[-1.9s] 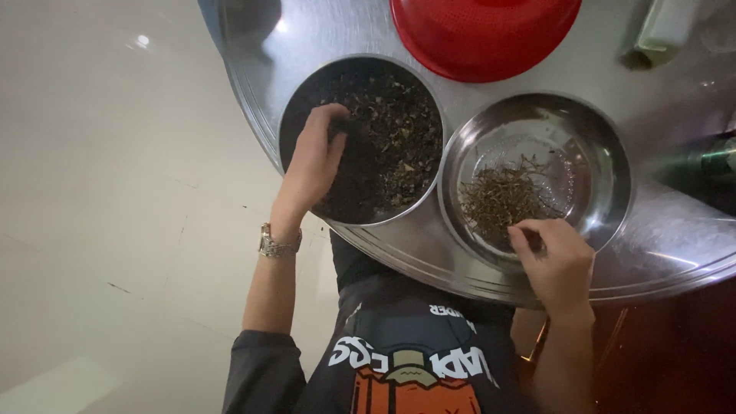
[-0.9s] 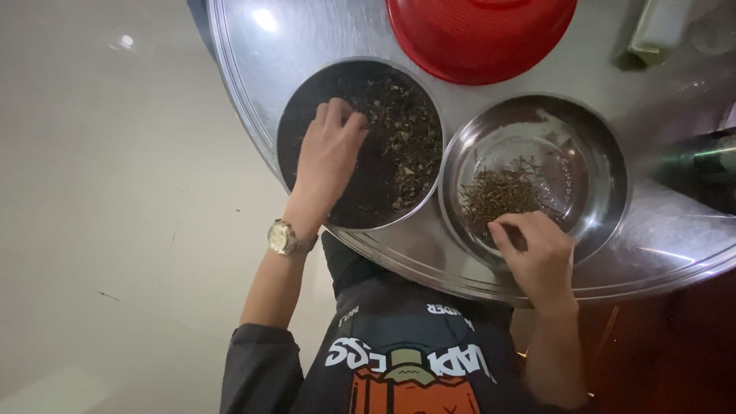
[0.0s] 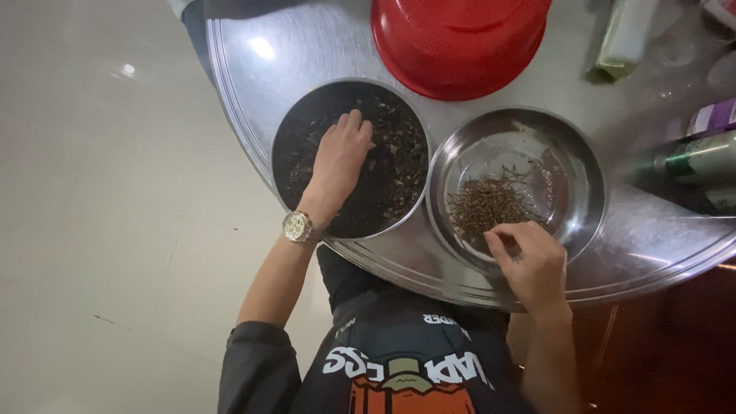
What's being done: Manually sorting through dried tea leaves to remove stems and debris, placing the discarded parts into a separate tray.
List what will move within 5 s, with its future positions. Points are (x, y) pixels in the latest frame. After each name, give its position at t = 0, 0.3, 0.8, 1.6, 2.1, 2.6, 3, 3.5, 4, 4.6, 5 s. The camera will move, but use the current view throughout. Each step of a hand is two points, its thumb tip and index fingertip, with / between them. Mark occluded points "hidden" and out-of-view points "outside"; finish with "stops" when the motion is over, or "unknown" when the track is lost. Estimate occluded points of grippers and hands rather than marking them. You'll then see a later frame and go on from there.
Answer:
small dried tea stem: hidden hidden hidden hidden hidden hidden hidden (472, 220) (482, 229) (487, 232) hidden
left hand: (372, 146)/(362, 136) (370, 146)/(357, 140) (358, 140)/(346, 142) (362, 145)/(354, 130) (357, 140)/(354, 129) (368, 133)/(372, 125) (350, 149)/(350, 147) (468, 221)/(461, 220) (475, 231)/(477, 226) (345, 222)/(321, 178) (343, 204)/(345, 179)
right hand: (485, 232)/(491, 236) (480, 229)/(488, 233) (483, 230)/(489, 235) (485, 229)/(490, 233) (485, 233)/(490, 236) (487, 232)/(492, 234) (476, 230)/(482, 233) (472, 234)/(482, 222) (486, 231)/(488, 230) (488, 228)/(498, 232) (489, 230)/(496, 236)

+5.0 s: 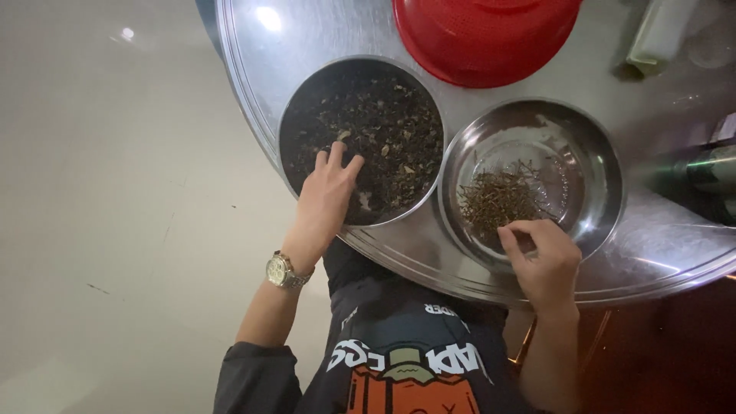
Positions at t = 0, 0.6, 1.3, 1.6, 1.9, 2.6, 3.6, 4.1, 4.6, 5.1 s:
left hand: (351, 189)/(355, 163) (352, 145)/(356, 133) (360, 175)/(373, 154) (360, 151)/(370, 137) (349, 130)/(361, 96) (365, 158)/(358, 150) (428, 214)/(430, 216) (371, 204)/(383, 193) (344, 195)/(351, 185) (363, 179)/(368, 175)
right hand: (500, 225)/(507, 232) (497, 223)/(505, 229) (496, 226)/(502, 232) (496, 225)/(502, 230) (494, 223)/(499, 229) (493, 226)/(499, 230) (452, 223)/(457, 217) (508, 220)/(511, 228) (484, 216)/(491, 219) (460, 216)/(466, 218)

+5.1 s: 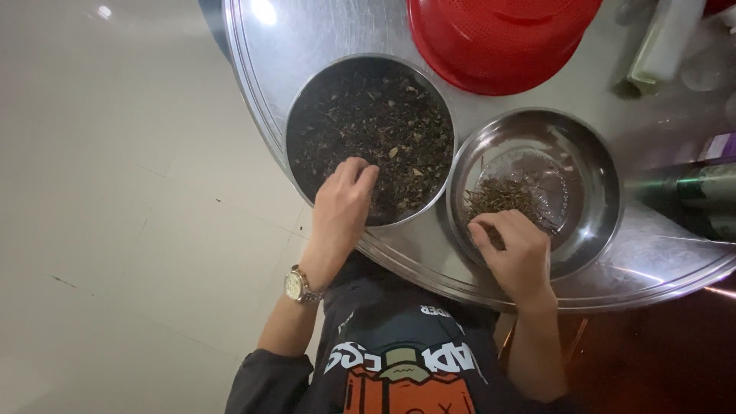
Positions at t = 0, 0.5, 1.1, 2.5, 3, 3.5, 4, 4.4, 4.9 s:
small dried tea stem: (368, 164) (474, 225) (475, 191) hidden hidden hidden hidden hidden hidden
small dried tea stem: hidden hidden hidden hidden hidden (354, 173) (362, 182) (371, 192) (408, 211)
small dried tea stem: hidden hidden hidden hidden hidden hidden hidden (377, 154) (415, 177)
left hand: (370, 182)/(376, 177) (464, 226)/(466, 228) (366, 163)/(357, 159) (371, 145)/(353, 150) (349, 145)/(355, 155) (346, 164)/(342, 161) (357, 179)/(351, 176) (366, 188)/(360, 185) (407, 211)/(402, 204)
right hand: (468, 223)/(472, 225) (474, 228)/(475, 227) (482, 193)/(488, 188) (409, 157)/(414, 154) (390, 135)/(391, 134) (393, 135)/(389, 135) (390, 144)/(386, 140) (385, 154)/(381, 152) (419, 179)/(424, 172)

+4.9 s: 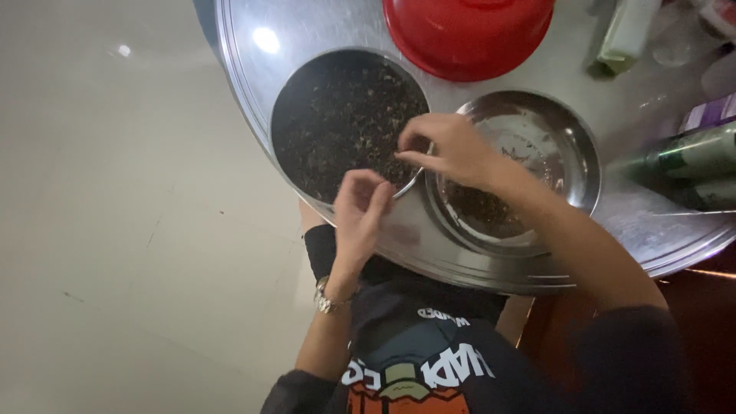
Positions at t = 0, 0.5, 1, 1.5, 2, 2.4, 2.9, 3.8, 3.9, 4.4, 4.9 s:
small dried tea stem: (390, 185) (519, 190) hidden hidden hidden hidden hidden hidden hidden hidden hidden
small dried tea stem: (396, 153) (522, 186) hidden hidden hidden hidden hidden hidden hidden hidden hidden
left hand: (389, 185)/(384, 179) (518, 218)/(513, 210) (370, 165)/(351, 122) (352, 151)/(365, 133) (356, 137)/(350, 125) (383, 135)/(386, 120) (375, 143)/(398, 122) (372, 125)/(375, 108) (374, 119)/(375, 101) (371, 125)/(364, 119) (371, 141)/(366, 134)
right hand: (399, 154)/(404, 148) (527, 190)/(526, 185) (499, 165)/(496, 161) (500, 166)/(499, 160) (495, 163)/(499, 160) (492, 165)/(497, 162) (490, 169)/(495, 165) (494, 164)/(499, 162) stops

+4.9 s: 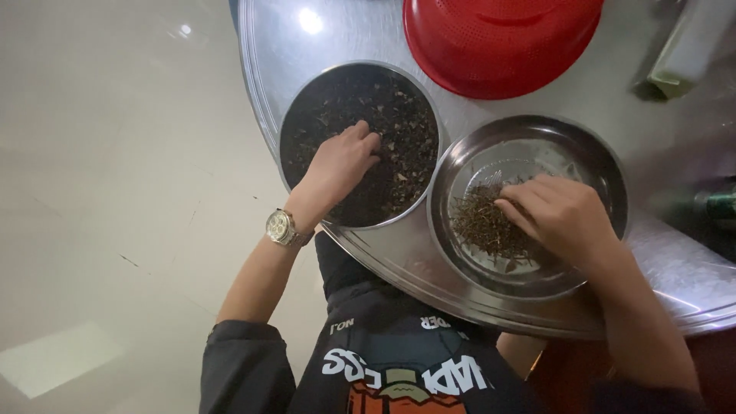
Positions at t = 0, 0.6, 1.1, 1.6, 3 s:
left hand: (375, 160)/(370, 153) (368, 151)/(379, 149) (369, 152)/(375, 153) (371, 166)/(382, 170) (357, 169)/(362, 161)
right hand: (500, 202)/(508, 199) (499, 204)/(506, 199) (498, 202)/(505, 198) (498, 203)/(505, 200) (492, 219)/(495, 213)

